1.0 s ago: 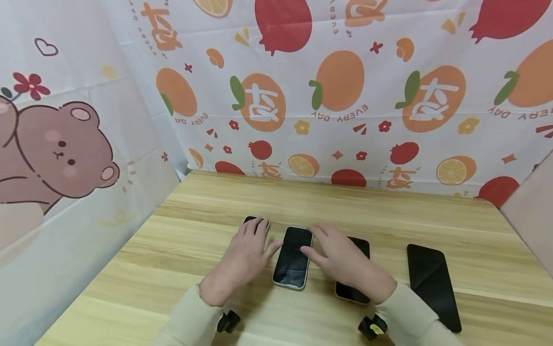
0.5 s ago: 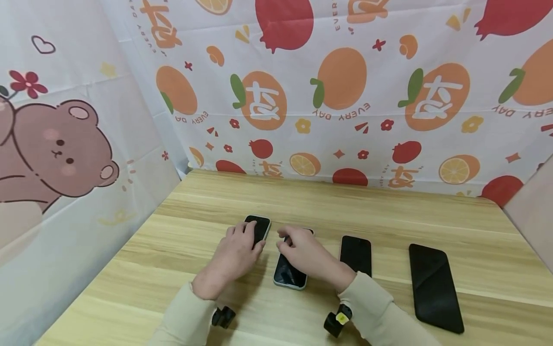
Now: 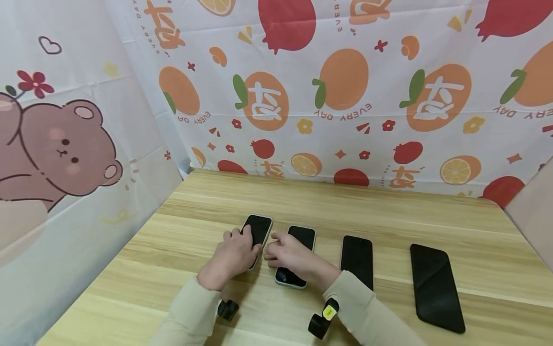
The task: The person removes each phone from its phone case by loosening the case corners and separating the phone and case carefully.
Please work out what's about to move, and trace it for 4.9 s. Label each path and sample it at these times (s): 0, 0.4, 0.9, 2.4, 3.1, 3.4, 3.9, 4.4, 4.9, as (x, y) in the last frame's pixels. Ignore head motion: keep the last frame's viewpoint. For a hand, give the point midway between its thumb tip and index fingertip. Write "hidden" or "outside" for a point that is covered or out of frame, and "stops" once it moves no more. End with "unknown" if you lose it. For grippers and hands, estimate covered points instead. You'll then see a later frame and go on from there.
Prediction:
black smartphone: (257, 236) (252, 241) (252, 239) (293, 237) (316, 249) (319, 249) (321, 250) stops
light blue phone case: (262, 243) (260, 245) (256, 243) (292, 234) (312, 250) (315, 251) stops
left hand: (237, 240) (235, 238) (231, 231) (276, 222) (297, 231) (300, 232) stops
right hand: (254, 242) (253, 242) (254, 242) (296, 220) (317, 216) (321, 221) (325, 222) stops

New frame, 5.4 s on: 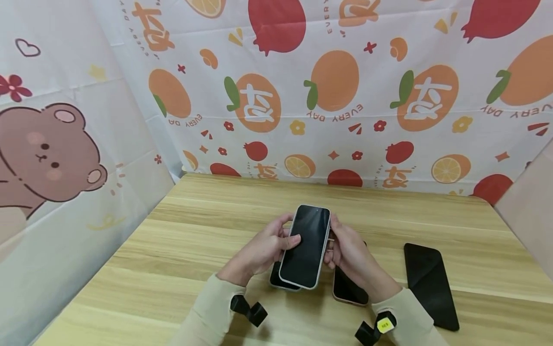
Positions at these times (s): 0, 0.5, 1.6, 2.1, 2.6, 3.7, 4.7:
black smartphone: (305, 246) (298, 229) (295, 224) (297, 225) (299, 224) (299, 227) (314, 208)
light blue phone case: (305, 247) (299, 227) (298, 223) (298, 224) (284, 211) (277, 227) (248, 237)
left hand: (290, 228) (276, 215) (273, 211) (274, 212) (274, 214) (261, 218) (225, 224)
right hand: (309, 224) (298, 245) (296, 250) (299, 236) (294, 246) (297, 240) (312, 217)

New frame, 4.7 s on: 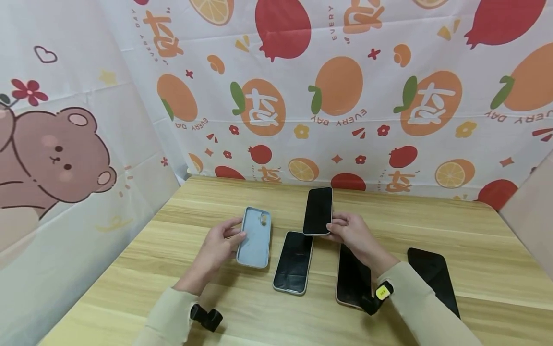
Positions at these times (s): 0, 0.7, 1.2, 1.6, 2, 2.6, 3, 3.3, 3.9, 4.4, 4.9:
black smartphone: (318, 211) (307, 208) (307, 210) (305, 211) (312, 210) stops
light blue phone case: (255, 237) (249, 244) (250, 247) (250, 250) (256, 244) stops
black smartphone: (294, 262) (294, 262) (294, 262) (294, 262) (294, 262) (294, 262) (294, 262) (300, 266) (301, 263) (309, 261) (312, 268)
light blue phone case: (294, 264) (294, 264) (294, 264) (294, 264) (294, 264) (294, 264) (294, 264) (301, 268) (302, 265) (310, 262) (315, 270)
left hand: (229, 227) (227, 236) (226, 242) (225, 244) (225, 241) (261, 237) (270, 239) (271, 241) (274, 242) (279, 243) (281, 244)
right hand: (316, 220) (305, 217) (302, 218) (302, 214) (304, 215) (302, 230) (302, 244) (298, 249) (301, 249) (300, 248) (304, 243)

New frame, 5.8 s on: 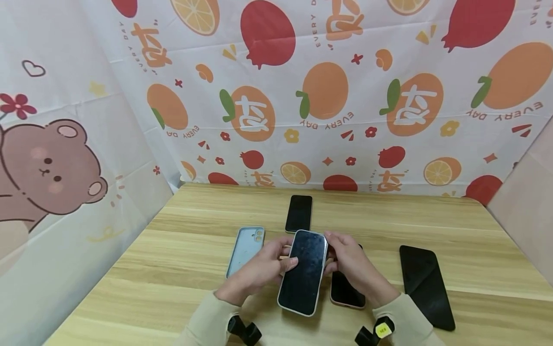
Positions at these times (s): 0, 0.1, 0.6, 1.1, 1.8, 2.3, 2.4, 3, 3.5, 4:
black smartphone: (303, 272) (303, 272) (303, 269) (300, 262) (295, 250) stops
light blue phone case: (303, 273) (303, 273) (303, 270) (300, 263) (295, 251) stops
left hand: (286, 252) (286, 252) (286, 252) (283, 247) (274, 237) stops
right hand: (304, 239) (304, 239) (305, 235) (299, 239) (293, 267) (295, 268) (295, 269) (294, 271) (296, 267) (298, 266)

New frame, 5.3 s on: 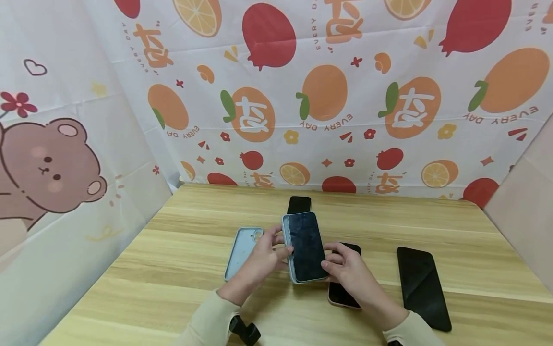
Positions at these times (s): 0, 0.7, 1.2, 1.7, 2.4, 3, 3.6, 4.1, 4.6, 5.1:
black smartphone: (308, 247) (316, 228) (325, 218) stops
light blue phone case: (290, 255) (284, 240) (281, 252) (283, 261) (281, 265) (291, 261) stops
black smartphone: (342, 293) (342, 293) (342, 293) (342, 293) (342, 293) (342, 293) (342, 293) (342, 293) (342, 293) (352, 277)
pink phone case: (342, 301) (342, 301) (342, 301) (342, 301) (342, 301) (342, 301) (342, 301) (342, 301) (342, 301) (353, 278)
left hand: (275, 235) (262, 229) (261, 237) (266, 246) (263, 252) (269, 250) (287, 247) (305, 255) (315, 259) (314, 256)
right hand: (306, 256) (317, 238) (324, 224) (325, 219) (327, 223) (329, 216) (339, 232) (345, 252) (344, 261) (344, 262)

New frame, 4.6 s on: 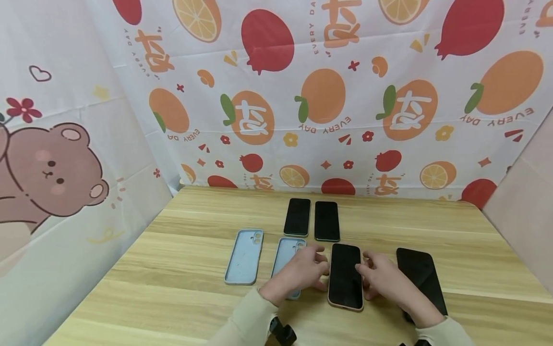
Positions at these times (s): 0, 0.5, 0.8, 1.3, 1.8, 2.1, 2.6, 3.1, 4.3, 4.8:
black smartphone: (346, 276) (346, 276) (345, 276) (342, 277) (347, 278) (347, 280) (345, 278) (342, 279) (335, 262) (335, 260)
pink phone case: (346, 278) (347, 277) (345, 277) (342, 278) (347, 279) (348, 281) (346, 279) (343, 280) (335, 263) (336, 261)
left hand: (314, 260) (314, 257) (318, 258) (324, 266) (329, 268) (331, 269) (329, 263) (326, 264) (314, 249) (315, 248)
right hand: (344, 262) (344, 263) (343, 263) (339, 263) (346, 249) (345, 248) (348, 245) (348, 245) (330, 274) (332, 279)

